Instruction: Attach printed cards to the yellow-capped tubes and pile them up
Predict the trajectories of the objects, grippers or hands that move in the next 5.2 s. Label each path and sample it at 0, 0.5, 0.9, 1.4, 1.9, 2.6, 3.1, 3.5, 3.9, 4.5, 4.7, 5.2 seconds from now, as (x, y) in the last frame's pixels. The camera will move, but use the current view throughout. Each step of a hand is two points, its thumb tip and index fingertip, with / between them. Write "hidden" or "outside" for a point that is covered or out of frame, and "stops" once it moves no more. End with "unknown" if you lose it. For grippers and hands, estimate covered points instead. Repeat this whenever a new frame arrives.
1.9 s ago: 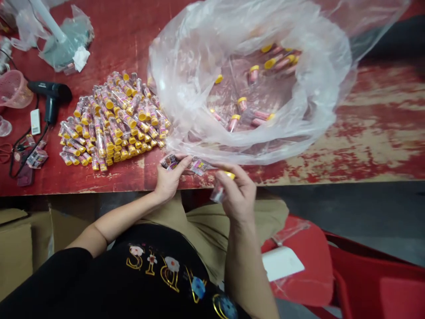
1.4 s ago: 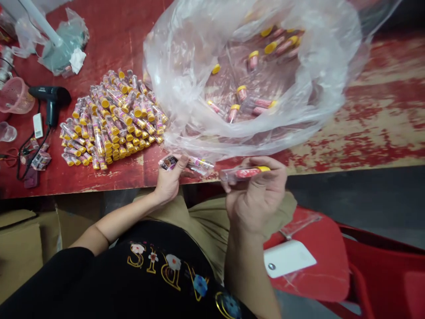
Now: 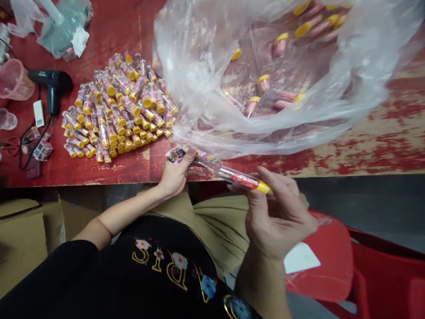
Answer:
bunch of printed cards: (177, 155) (179, 155) (180, 153) (182, 159) (184, 166) (178, 163) (174, 162) (143, 171) (155, 159) (168, 152) (169, 153) (174, 154)
yellow-capped tube: (244, 180) (243, 181) (235, 186) (211, 180) (206, 170) (200, 163) (194, 160) (132, 113) hidden hidden hidden hidden
yellow-capped tube: (252, 107) (252, 107) (252, 107) (252, 107) (252, 107) (252, 107) (252, 107) (252, 107) (241, 122) (217, 157) (218, 160) (235, 173)
left hand: (198, 147)/(193, 153) (201, 151)/(197, 158) (202, 152)/(199, 157) (210, 163)/(214, 151) (212, 172)/(214, 166) (209, 170)/(203, 147) (200, 164)/(196, 144) (144, 158)/(150, 156) (166, 149)/(168, 151) (189, 143)/(184, 143) (194, 141)/(183, 142) (191, 141)/(187, 145)
right hand: (247, 187)/(263, 170) (257, 193)/(261, 175) (244, 198)/(245, 182) (215, 195)/(223, 180) (211, 179)/(219, 168) (207, 173)/(210, 166) (203, 169)/(205, 162) (128, 118)/(121, 114) unknown

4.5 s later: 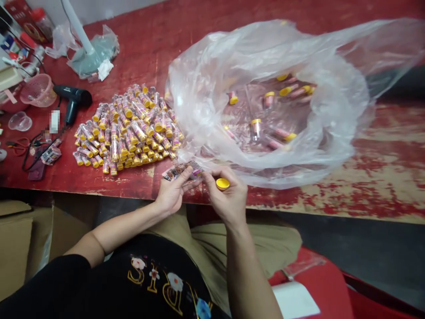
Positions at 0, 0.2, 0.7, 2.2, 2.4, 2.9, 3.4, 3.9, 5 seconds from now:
bunch of printed cards: (175, 173) (177, 174) (180, 175) (186, 182) (186, 181) (190, 189) (187, 188) (180, 186) (150, 185)
yellow-capped tube: (221, 183) (222, 187) (237, 200) (225, 203) (220, 205) (215, 194) (209, 188) (202, 182) (121, 134)
left hand: (196, 167)/(190, 167) (201, 166)/(190, 166) (197, 166)/(193, 168) (214, 184)/(206, 179) (216, 186)/(210, 185) (222, 203)/(210, 191) (219, 204)/(208, 192) (209, 197)/(192, 165) (161, 171)/(158, 179)
right hand: (201, 172)/(203, 181) (201, 175)/(204, 184) (245, 201)/(242, 185) (226, 215)/(233, 208) (221, 215)/(227, 206) (220, 202)/(222, 196) (216, 196)/(218, 192) (209, 194)/(210, 187) (124, 131)/(121, 135)

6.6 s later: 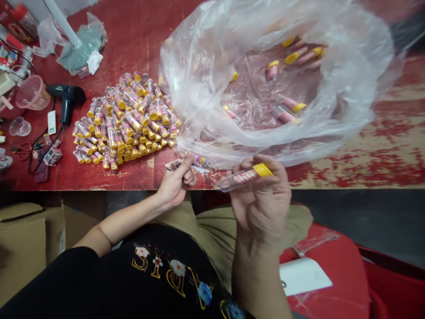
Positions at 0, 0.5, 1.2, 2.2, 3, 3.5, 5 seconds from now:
bunch of printed cards: (177, 166) (180, 164) (184, 170) (169, 166) (158, 164) (175, 161) (183, 164)
yellow-capped tube: (244, 176) (233, 178) (212, 177) (201, 172) hidden hidden hidden
yellow-capped tube: (232, 114) (232, 114) (232, 114) (232, 114) (231, 109) (208, 162) (219, 184)
left hand: (196, 147)/(184, 174) (205, 158)/(197, 161) (212, 168)/(202, 168) (195, 160)/(192, 158) (163, 153)/(168, 152) (188, 148)/(192, 149) (212, 166)/(205, 162)
right hand: (265, 174)/(258, 158) (228, 183)/(247, 172) (212, 191)/(225, 176) (210, 187)/(212, 176) (228, 110)/(229, 108) (189, 160)/(192, 164) (225, 198)/(226, 187)

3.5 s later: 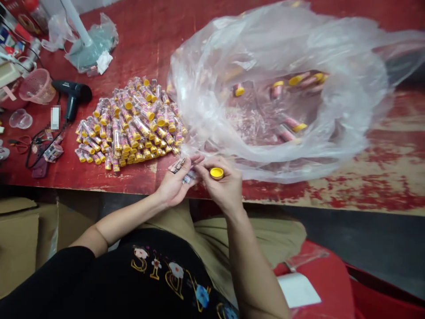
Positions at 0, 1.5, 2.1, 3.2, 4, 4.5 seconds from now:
bunch of printed cards: (181, 168) (190, 173) (190, 173) (193, 176) (192, 180) (192, 182)
yellow-capped tube: (216, 174) (223, 196) (223, 198) (226, 202) (214, 202) (207, 203)
left hand: (196, 157)/(199, 159) (220, 178)/(211, 172) (225, 186)/(214, 170) (220, 181)/(212, 180) (218, 182)/(219, 181) (215, 181)/(213, 181)
right hand: (195, 169)/(197, 173) (229, 211)/(233, 200) (230, 208)/(236, 200) (237, 212)/(238, 202) unknown

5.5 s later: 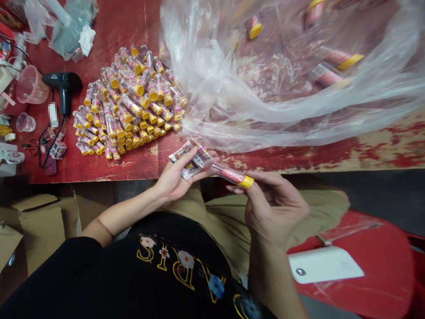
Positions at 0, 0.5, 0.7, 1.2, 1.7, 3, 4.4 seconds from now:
bunch of printed cards: (186, 159) (185, 158) (186, 159) (191, 159) (182, 162) (159, 146) (193, 145)
yellow-capped tube: (233, 175) (241, 176) (243, 174) (229, 176) (207, 162) hidden hidden
yellow-capped tube: (254, 27) (254, 27) (254, 27) (254, 27) (254, 27) hidden (243, 159)
left hand: (196, 148)/(205, 150) (202, 150)/(201, 149) (207, 153)/(206, 152) (226, 162)/(215, 158) (213, 166)/(205, 153) (167, 135)/(171, 136) (227, 138)/(213, 141)
right hand: (244, 180)/(247, 176) (249, 180)/(258, 176) (250, 177)/(260, 173) (239, 187)/(245, 178) (216, 171)/(219, 158) unknown

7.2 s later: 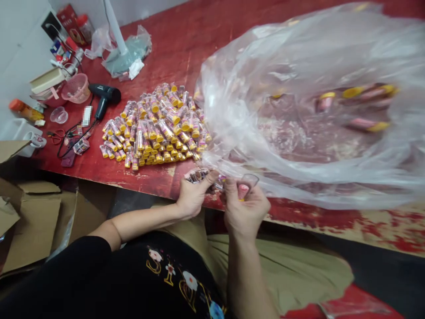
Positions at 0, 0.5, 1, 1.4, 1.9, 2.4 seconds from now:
bunch of printed cards: (198, 176) (205, 175) (208, 179) (209, 176) (211, 180) (208, 178)
yellow-capped tube: (244, 188) (259, 206) (251, 209) (245, 197) (239, 189) (235, 185)
left hand: (220, 168)/(210, 175) (225, 166)/(218, 168) (234, 171)/(225, 177) (243, 180)/(231, 180) (250, 193)/(233, 170) (243, 193)/(231, 169)
right hand: (231, 178)/(229, 183) (248, 207)/(264, 200) (246, 215)/(261, 202) (247, 215)/(259, 197) (244, 201)/(253, 191) (239, 197)/(247, 191)

